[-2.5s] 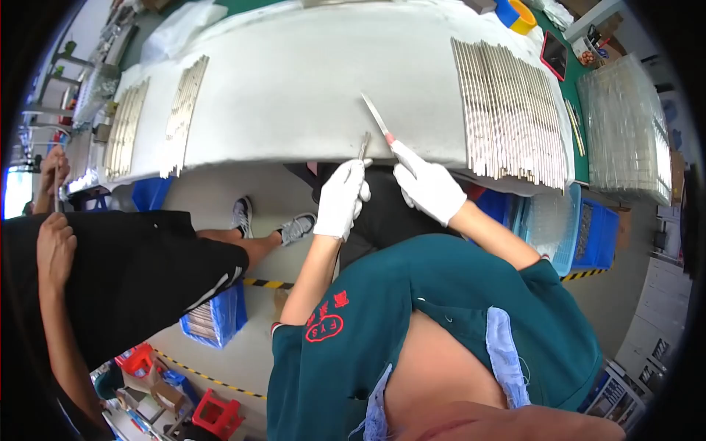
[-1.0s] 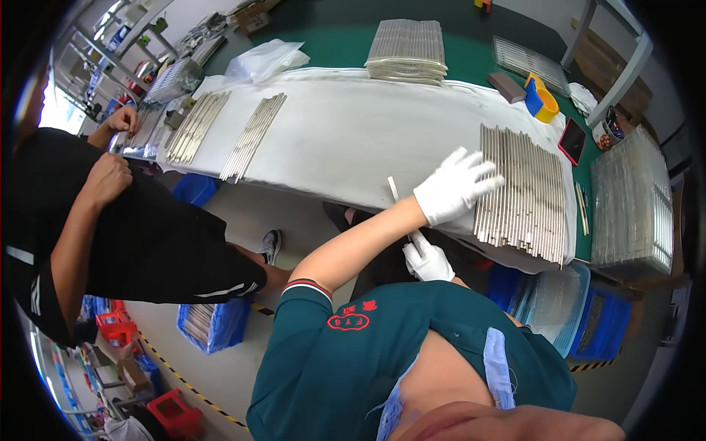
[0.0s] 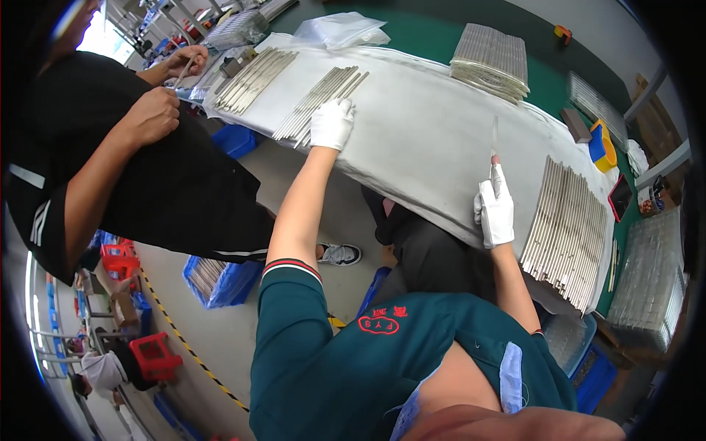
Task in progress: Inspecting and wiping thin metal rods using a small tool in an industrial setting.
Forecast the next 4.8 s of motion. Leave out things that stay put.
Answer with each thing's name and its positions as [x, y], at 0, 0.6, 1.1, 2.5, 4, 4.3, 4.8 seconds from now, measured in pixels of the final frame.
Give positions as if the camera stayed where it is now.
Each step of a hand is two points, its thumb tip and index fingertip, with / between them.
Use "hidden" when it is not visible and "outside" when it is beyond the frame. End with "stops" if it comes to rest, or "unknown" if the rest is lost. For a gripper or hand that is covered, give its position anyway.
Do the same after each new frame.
flat metal hand file: [494, 152] [499, 151] [503, 150] [494, 153] [495, 152] [501, 177] [488, 181]
thin metal rod: [333, 107] [328, 110] [333, 112] [341, 124] [348, 139] [396, 196] [400, 235]
left hand: [351, 108]/[347, 106] [351, 107]/[345, 106] [352, 105]/[347, 108] [354, 113]/[347, 118] [370, 130]/[364, 130] [402, 193]/[402, 184] [406, 240]/[410, 223]
right hand: [483, 180]/[492, 158] [488, 179]/[498, 157] [484, 181]/[500, 155] [480, 183]/[488, 158] [479, 176]/[491, 151] [484, 200]/[477, 185] [469, 212]/[464, 210]

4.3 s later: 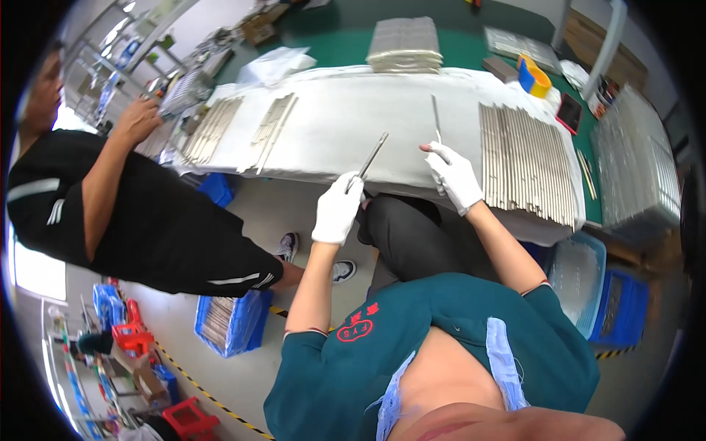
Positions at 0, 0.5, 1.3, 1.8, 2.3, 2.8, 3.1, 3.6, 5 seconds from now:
flat metal hand file: [438, 135] [423, 139] [421, 144] [419, 149] [423, 149] [425, 145] [424, 143] [422, 140] [417, 137]
thin metal rod: [353, 184] [363, 213] [364, 215] [359, 218] [363, 217] stops
left hand: [357, 179]/[356, 173] [371, 216]/[370, 200] [372, 214]/[372, 204] [368, 217]/[368, 208] [373, 216]/[372, 207] [375, 214]/[376, 202] [375, 214]/[376, 201] stops
right hand: [430, 159]/[421, 150] [414, 170]/[413, 172] [414, 171]/[416, 175] [417, 176]/[418, 179] [417, 179]/[419, 179] [416, 178]/[419, 176] [415, 177]/[418, 174] [415, 176]/[416, 172] [408, 170]/[411, 169]

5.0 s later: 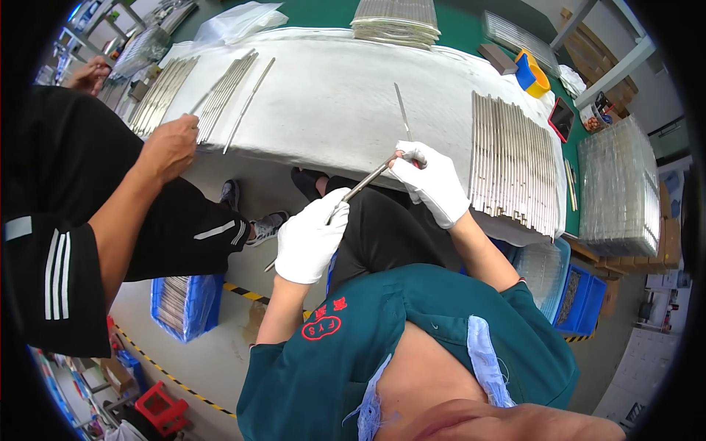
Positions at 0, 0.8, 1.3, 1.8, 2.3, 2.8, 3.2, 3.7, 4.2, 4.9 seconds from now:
thin metal rod: [332, 207] [332, 212] [331, 209] [332, 211] [332, 211] [335, 207] [334, 204] [341, 196] [333, 205] [329, 208]

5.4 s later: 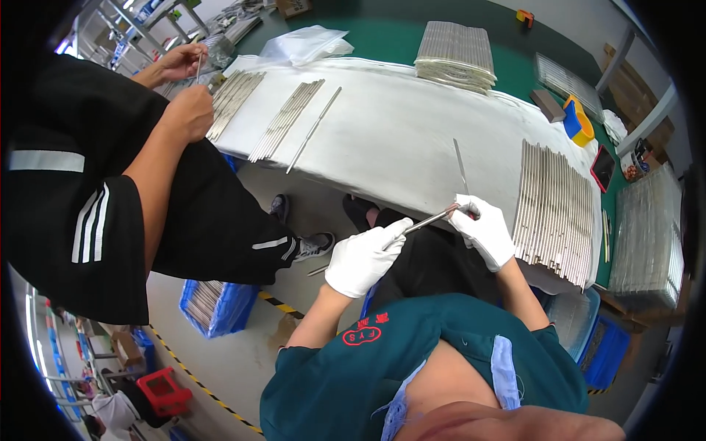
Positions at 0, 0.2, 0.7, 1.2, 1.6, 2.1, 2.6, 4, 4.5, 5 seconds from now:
flat metal hand file: [463, 176] [462, 176] [461, 177] [465, 178] [473, 191] [470, 211] [470, 215] [449, 215] [455, 226] [453, 218]
right hand: [450, 212]/[451, 209] [450, 212]/[450, 208] [449, 211]/[450, 209] [450, 211]/[451, 208] [458, 224]/[457, 216] [469, 247]/[475, 219] [467, 249]/[471, 226] [466, 258]/[457, 235] [469, 265]/[461, 242] [466, 260]/[458, 232]

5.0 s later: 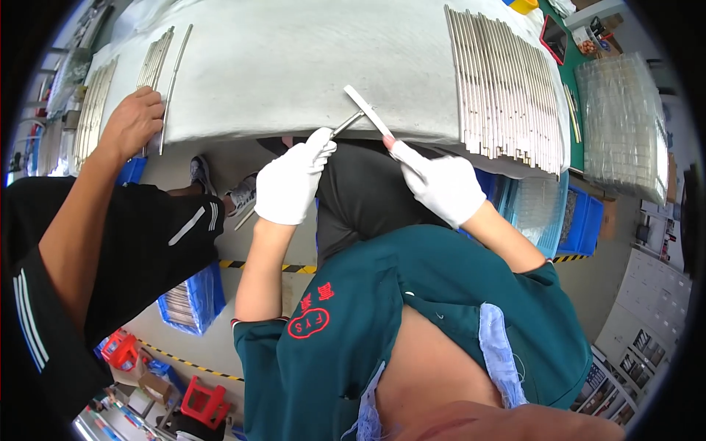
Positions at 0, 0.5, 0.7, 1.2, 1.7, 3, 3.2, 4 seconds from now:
flat metal hand file: [376, 120] [375, 101] [392, 113] [382, 132] [370, 103] [392, 99] stops
thin metal rod: [300, 161] [305, 158] [305, 156] [308, 160] [307, 160] [341, 158] [342, 156] [341, 151]
left hand: [317, 156]/[323, 133] [327, 150]/[329, 132] [328, 150]/[327, 134] [329, 151]/[327, 142] [328, 152]/[327, 135] [351, 154]/[348, 138] [350, 153]/[348, 139] [353, 144]/[352, 135]
right hand: [408, 167]/[387, 136] [408, 157]/[399, 144] [419, 175]/[412, 162] [414, 173]/[396, 141] [404, 154]/[387, 128] [413, 148]/[411, 144] [410, 149]/[408, 143] [405, 141]/[397, 112]

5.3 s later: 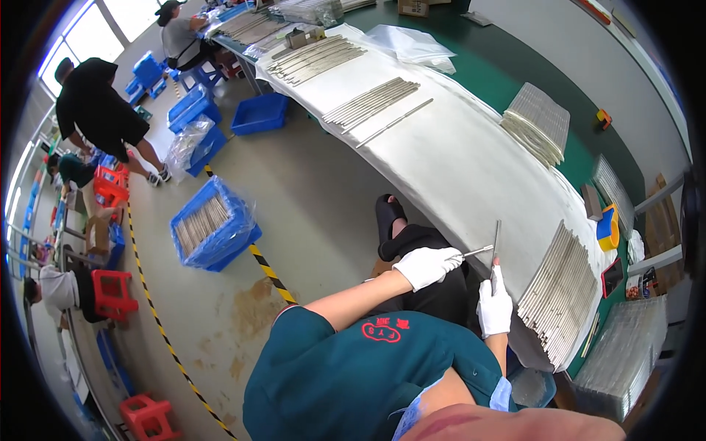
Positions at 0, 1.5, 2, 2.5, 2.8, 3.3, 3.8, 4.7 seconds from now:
left hand: [450, 264]/[455, 258] [463, 258]/[462, 261] [462, 259]/[463, 260] [460, 262]/[461, 260] [458, 263]/[461, 261] [450, 265]/[452, 257] [448, 264]/[449, 258] [441, 258]/[447, 253]
right hand: [485, 282]/[496, 258] [493, 275]/[502, 255] [497, 275]/[508, 254] [492, 280]/[503, 259] [491, 281]/[502, 259] [481, 287]/[492, 265] [484, 290]/[497, 265] [481, 296]/[497, 273]

